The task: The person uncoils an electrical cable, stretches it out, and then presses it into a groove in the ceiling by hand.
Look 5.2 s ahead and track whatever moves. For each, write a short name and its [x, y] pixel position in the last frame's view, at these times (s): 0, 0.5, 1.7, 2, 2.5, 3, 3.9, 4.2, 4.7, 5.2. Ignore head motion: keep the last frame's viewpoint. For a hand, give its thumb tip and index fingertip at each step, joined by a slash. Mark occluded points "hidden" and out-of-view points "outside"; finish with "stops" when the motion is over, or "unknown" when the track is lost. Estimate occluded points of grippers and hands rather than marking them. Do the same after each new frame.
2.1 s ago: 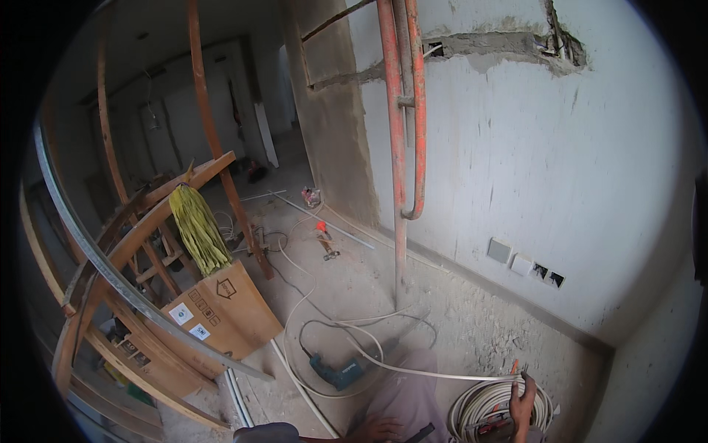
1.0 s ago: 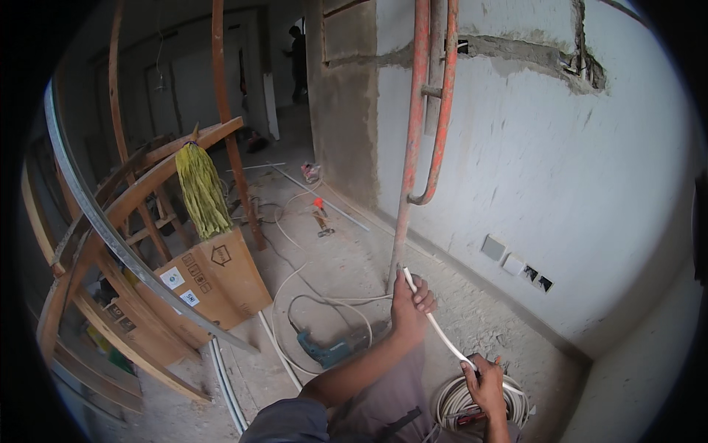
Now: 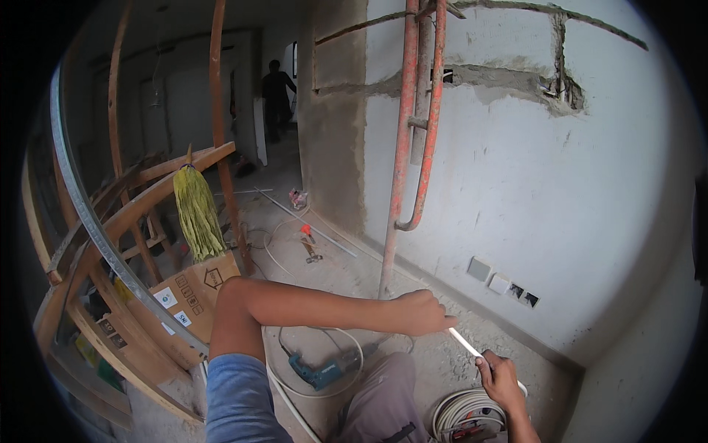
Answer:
long coiled white cable: [466, 344] [462, 301] [453, 323] [475, 311] [493, 300] [595, 435] hidden [607, 289] [538, 264] [568, 205]
left hand: [441, 329]/[437, 317] [419, 283]/[411, 272] [382, 299]/[371, 291] [406, 266]/[400, 256] [438, 216]/[428, 211] [280, 406]/[307, 399] unknown
right hand: [479, 360]/[485, 366] [495, 323]/[503, 330] [508, 351]/[512, 358] [513, 350]/[515, 359] [521, 361]/[510, 378] [617, 343]/[600, 371] [676, 314]/[671, 318] [640, 330]/[621, 345] [582, 319]/[581, 326] [642, 220]/[648, 249]

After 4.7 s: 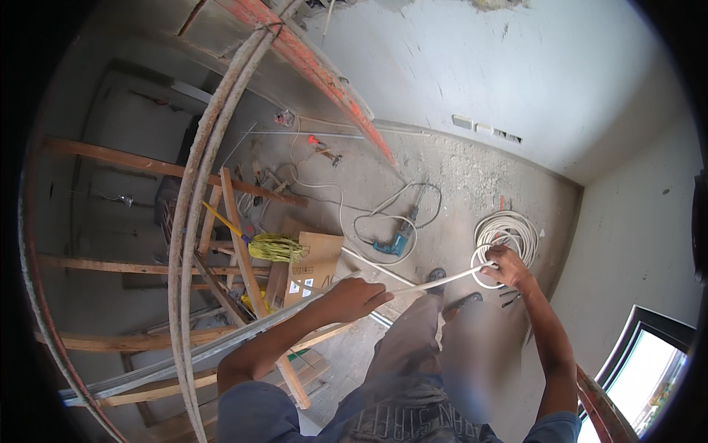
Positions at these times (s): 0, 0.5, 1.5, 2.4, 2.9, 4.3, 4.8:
long coiled white cable: [437, 282] [467, 228] [442, 218] [495, 151] [452, 118] [434, 88] [421, 92]
left hand: [388, 297]/[373, 298] [386, 242]/[378, 249] [343, 254]/[337, 252] [516, 57]/[502, 23] [391, 17]/[377, 10] outside outside
right hand: [481, 271]/[492, 262] [539, 222]/[553, 225] [526, 205]/[527, 206] [602, 265]/[590, 264] [562, 196]/[562, 192] [556, 64]/[552, 73] [550, 79]/[548, 96]

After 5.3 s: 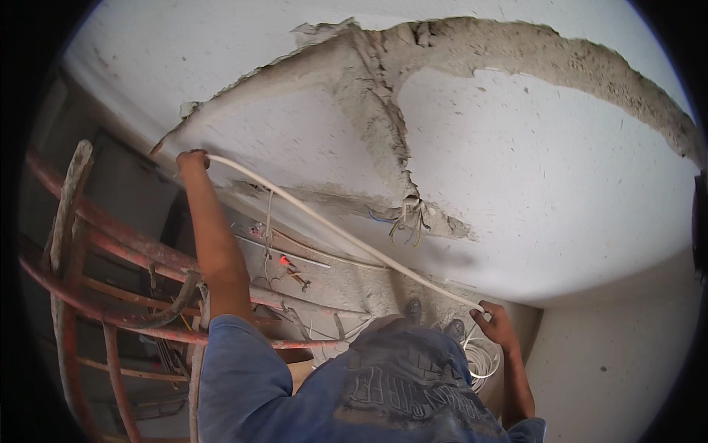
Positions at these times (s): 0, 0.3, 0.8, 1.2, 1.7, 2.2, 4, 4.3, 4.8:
long coiled white cable: [337, 229] [354, 227] [422, 301] [508, 328] [515, 319] stops
short white cable length: [373, 371] [373, 371] [373, 371] [373, 371] [373, 371] [373, 371] [339, 389] [340, 399] [350, 397]
left hand: [185, 157]/[189, 156] [215, 179]/[215, 174] [409, 301]/[416, 301] [406, 366]/[411, 367] [347, 418]/[346, 420] [356, 366]/[358, 368] [324, 408]/[328, 408] [325, 419]/[330, 418] [332, 420]/[336, 421]
right hand: [471, 311]/[475, 313] [455, 297]/[462, 296] [457, 319]/[463, 319] [521, 347]/[529, 340] [411, 407]/[423, 397] [413, 415]/[425, 404] [343, 378]/[334, 380] [335, 387]/[329, 392] [344, 388]/[345, 391]

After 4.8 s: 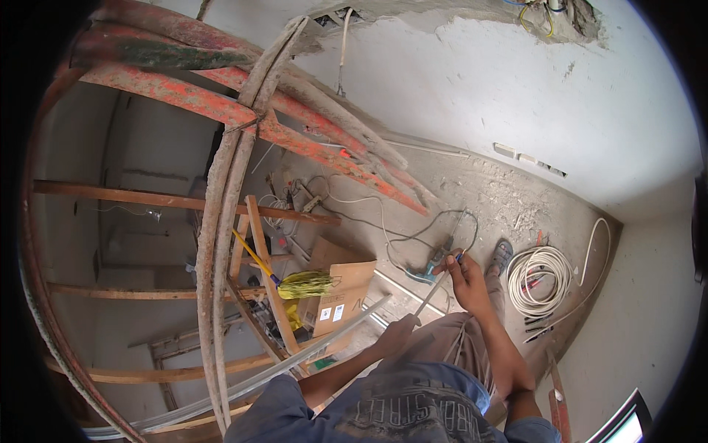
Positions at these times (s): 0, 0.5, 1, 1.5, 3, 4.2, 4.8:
short white cable length: [429, 295] [423, 294] [432, 303] [371, 319] [422, 39] hidden hidden
left hand: [414, 321]/[416, 324] [408, 309]/[414, 305] [425, 314]/[424, 319] [319, 275]/[325, 278] [439, 166]/[460, 172] unknown
right hand: [449, 257]/[446, 265] [442, 279]/[437, 283] [435, 296]/[435, 291] [472, 245]/[470, 240] [495, 16]/[508, 22] unknown

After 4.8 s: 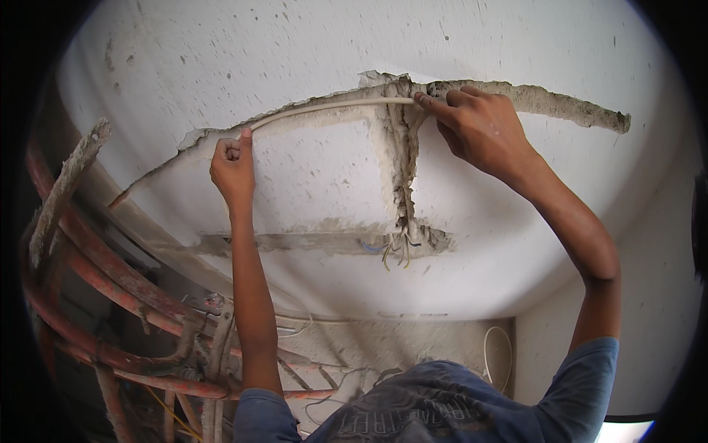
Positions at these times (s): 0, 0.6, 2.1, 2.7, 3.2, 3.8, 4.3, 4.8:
short white cable length: [332, 105] [331, 140] [346, 100] [320, 101] [317, 99] [328, 96] [307, 102] [318, 96]
left hand: [249, 128]/[243, 151] [256, 194]/[249, 189] [330, 136]/[316, 108] [307, 143]/[286, 117] [211, 166]/[216, 180] [230, 138]/[228, 154] [238, 145]/[231, 147] [233, 142]/[225, 149]
right hand: [449, 118]/[425, 98] [494, 144]/[468, 117] [407, 227]/[407, 204] [428, 170]/[406, 138] [422, 185]/[417, 154] [419, 243]/[419, 219] [425, 247]/[424, 221] [405, 261]/[405, 241]

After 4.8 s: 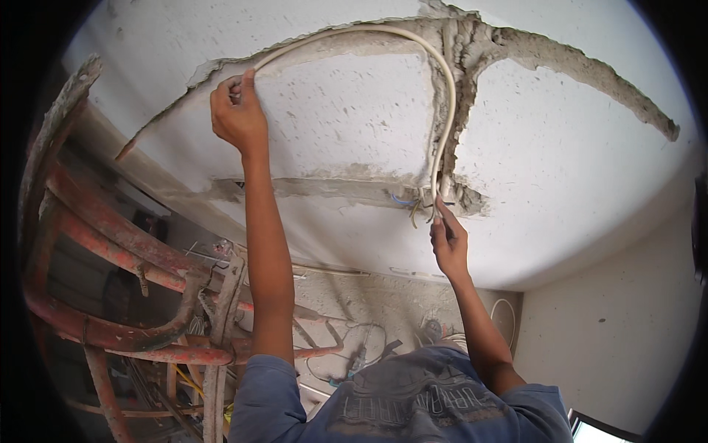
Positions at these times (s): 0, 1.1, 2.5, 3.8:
short white cable length: [360, 28] [381, 30] [379, 29] [462, 44]
left hand: [253, 73]/[244, 82] [444, 142]/[450, 114] [438, 138]/[449, 117] unknown
right hand: [436, 220]/[438, 198] [428, 229]/[437, 226] [468, 222]/[464, 212] [518, 307]/[519, 300]

